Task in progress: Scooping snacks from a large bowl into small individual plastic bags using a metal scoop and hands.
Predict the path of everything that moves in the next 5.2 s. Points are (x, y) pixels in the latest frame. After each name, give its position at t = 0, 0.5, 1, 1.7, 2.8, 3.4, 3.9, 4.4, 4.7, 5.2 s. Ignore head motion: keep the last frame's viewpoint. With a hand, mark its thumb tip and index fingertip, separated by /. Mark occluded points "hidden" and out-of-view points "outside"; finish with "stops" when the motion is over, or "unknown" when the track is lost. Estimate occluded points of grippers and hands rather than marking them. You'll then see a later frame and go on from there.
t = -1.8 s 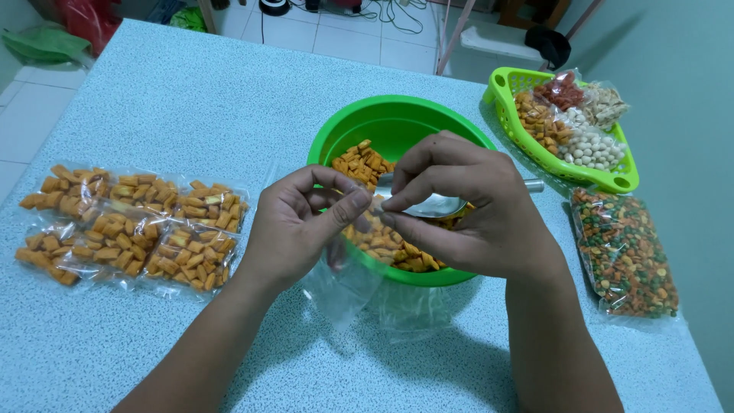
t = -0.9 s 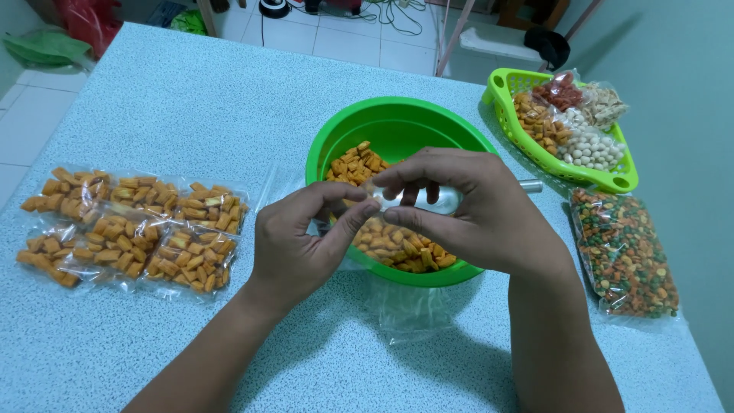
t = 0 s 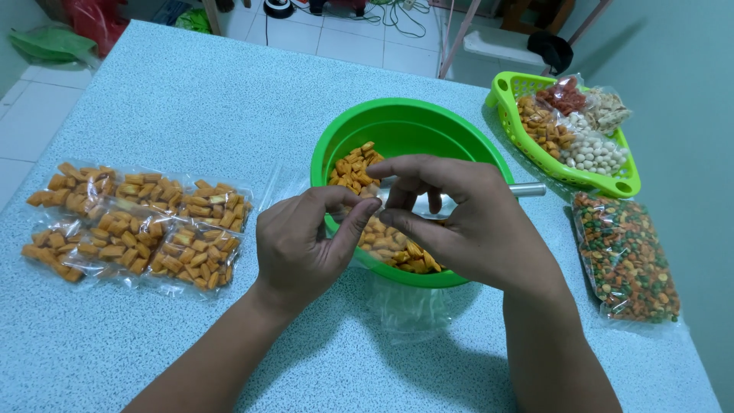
small clear plastic bag: (369, 237) (368, 242) (368, 242) (355, 206) (351, 201) (299, 172) (331, 198) (331, 207) stops
metal scoop: (436, 203) (436, 203) (436, 203) (436, 203) (436, 203) (436, 203) (429, 196) (409, 178) (409, 191) (421, 185)
left hand: (372, 209)/(357, 204) (374, 212)/(370, 207) (375, 212)/(369, 197) (399, 254)/(359, 154) (355, 231)/(345, 177) (308, 193)/(284, 146) (325, 225)/(320, 173) (325, 238)/(327, 191) stops
right hand: (379, 217)/(368, 173) (385, 208)/(382, 172) (386, 212)/(372, 165) (396, 214)/(403, 100) (476, 155)/(456, 96) (468, 168)/(464, 132) (450, 201)/(463, 181) (428, 169)/(432, 148) (431, 181)/(432, 166) (453, 174)/(453, 162)

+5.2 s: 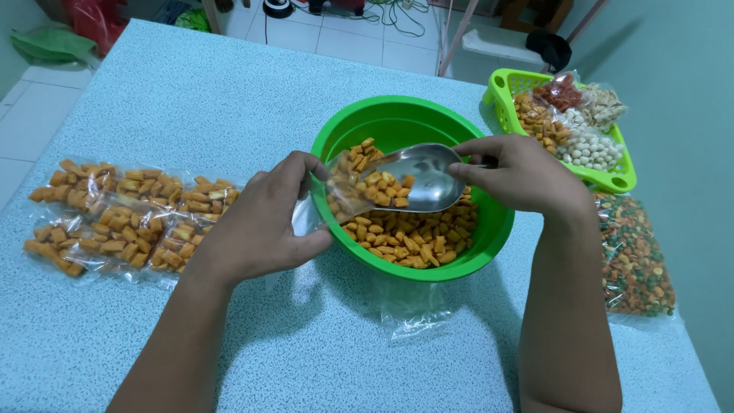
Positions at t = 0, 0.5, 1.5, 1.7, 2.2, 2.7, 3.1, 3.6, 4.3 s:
small clear plastic bag: (329, 201) (319, 208) (348, 289) (347, 291) (325, 304) (329, 282) (365, 224) (367, 203) (389, 216)
metal scoop: (419, 179) (438, 172) (433, 256) (430, 259) (452, 199) (424, 183) stops
left hand: (327, 234)/(325, 185) (314, 250)/(312, 196) (355, 318)/(338, 273) (358, 321)/(342, 272) (339, 321)/(309, 286) (345, 301)/(314, 260) (367, 256)/(340, 208) (373, 232)/(345, 193) (426, 270)/(378, 167)
right hand: (451, 168)/(451, 157) (485, 167)/(477, 148) (473, 246)/(468, 211) (474, 251)/(469, 216) (485, 185)/(490, 175) outside outside (465, 288)/(462, 254) (417, 208)/(428, 194)

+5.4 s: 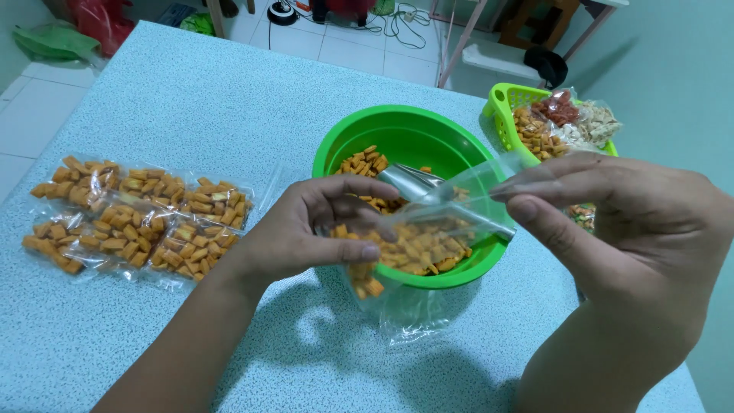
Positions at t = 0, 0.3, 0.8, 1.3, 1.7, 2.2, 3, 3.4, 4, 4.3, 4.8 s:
small clear plastic bag: (411, 229) (407, 198) (399, 179) (340, 159) (334, 157) (338, 158) (337, 148) (313, 240) (328, 264) stops
metal scoop: (422, 189) (422, 189) (422, 189) (421, 192) (432, 175) (454, 157) (440, 172) (458, 169) (454, 196) (452, 209) (443, 223)
left hand: (376, 257)/(396, 199) (340, 197)/(362, 166) (338, 174)/(349, 149) (287, 134)/(300, 134) (283, 135)/(288, 142) (288, 137)/(290, 146) (277, 141)/(282, 140) (249, 251)/(255, 231) (270, 271)/(279, 253) (273, 271)/(281, 251) (279, 274)/(284, 253)
right hand: (509, 199)/(523, 195) (501, 200)/(512, 163) (492, 199)/(505, 149) (463, 218)/(466, 190) (481, 178)/(479, 171) (486, 151)/(496, 148) (480, 166)/(486, 161) (507, 161)/(512, 164) (513, 190)/(520, 172) (511, 202)/(519, 185) (503, 211)/(508, 192)

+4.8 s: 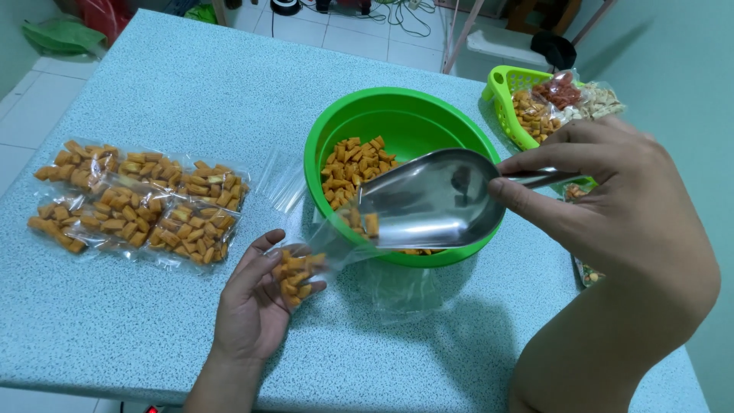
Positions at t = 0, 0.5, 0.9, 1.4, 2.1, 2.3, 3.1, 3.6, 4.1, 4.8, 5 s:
small clear plastic bag: (321, 250) (328, 245) (321, 245) (317, 247) (316, 248) (315, 250) (316, 243) (294, 215) (364, 156) (383, 155) (383, 153)
metal scoop: (434, 201) (456, 155) (418, 162) (436, 163) (440, 184) (429, 184) (455, 166) (424, 173) stops
left hand: (277, 255)/(282, 236) (273, 254)/(280, 236) (270, 257)/(274, 238) (269, 258)/(266, 238) (269, 257)/(270, 240) (272, 257)/(272, 239) (261, 257)/(271, 240) (269, 265)/(271, 204) (347, 212)/(301, 134) (355, 221)/(346, 179) (352, 218)/(340, 187)
right hand: (493, 189)/(500, 170) (503, 148)/(513, 136) (437, 151)/(450, 152) (470, 155)/(474, 157) (492, 173)/(490, 157) (482, 173)/(486, 160) (504, 156)/(507, 158) (454, 160)/(471, 168) (397, 177)/(385, 152) (415, 147)/(420, 88) (407, 152)/(419, 74)

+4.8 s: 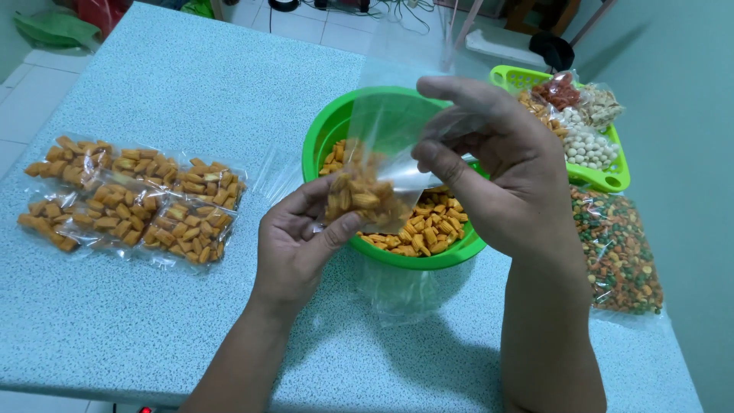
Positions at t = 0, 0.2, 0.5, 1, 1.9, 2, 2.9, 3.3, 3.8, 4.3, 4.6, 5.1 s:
small clear plastic bag: (388, 155) (387, 153) (387, 154) (363, 148) (358, 144) (358, 143) (385, 191) (374, 214) (364, 240) (362, 224) (328, 220) (322, 218)
left hand: (357, 223)/(348, 179) (354, 219)/(342, 187) (359, 224)/(352, 186) (356, 216)/(338, 175) (343, 207)/(335, 175) (336, 203)/(332, 175) (354, 244)/(343, 200) (338, 271)/(329, 231) (320, 282)/(313, 226) (290, 247)/(304, 224) (278, 242)/(295, 215) (262, 231)/(287, 219)
right hand: (421, 147)/(428, 87) (414, 153)/(427, 73) (438, 125)/(438, 84) (375, 229)/(357, 147) (372, 210)/(363, 186) (374, 204)/(370, 183) (466, 156)/(486, 120) (469, 176)/(483, 150) (452, 212)/(456, 199) (462, 205)/(448, 177) (433, 159)/(440, 150) (450, 166)/(462, 167)

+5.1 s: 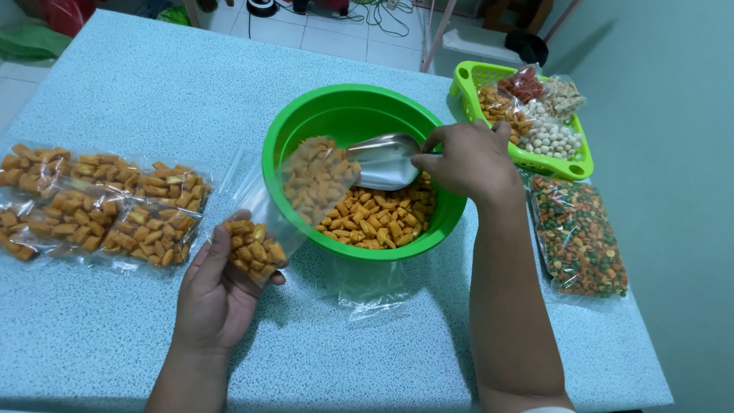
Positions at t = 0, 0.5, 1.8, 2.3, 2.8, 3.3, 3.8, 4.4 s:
metal scoop: (384, 162) (376, 162) (412, 156) (415, 163) (413, 168) (411, 145) (369, 170) (369, 170)
left hand: (221, 230)/(250, 218) (207, 232)/(241, 221) (203, 234)/(232, 223) (202, 233)/(229, 219) (211, 232)/(230, 220) (207, 231)/(234, 219) (206, 233)/(231, 220) (207, 236)/(225, 223)
right hand: (411, 160)/(424, 161) (408, 153)/(410, 150) (466, 148)/(467, 132) (471, 153)/(468, 136) (471, 159)/(469, 140) (455, 138)/(455, 135) (375, 158)/(362, 153) (337, 211)/(342, 212)

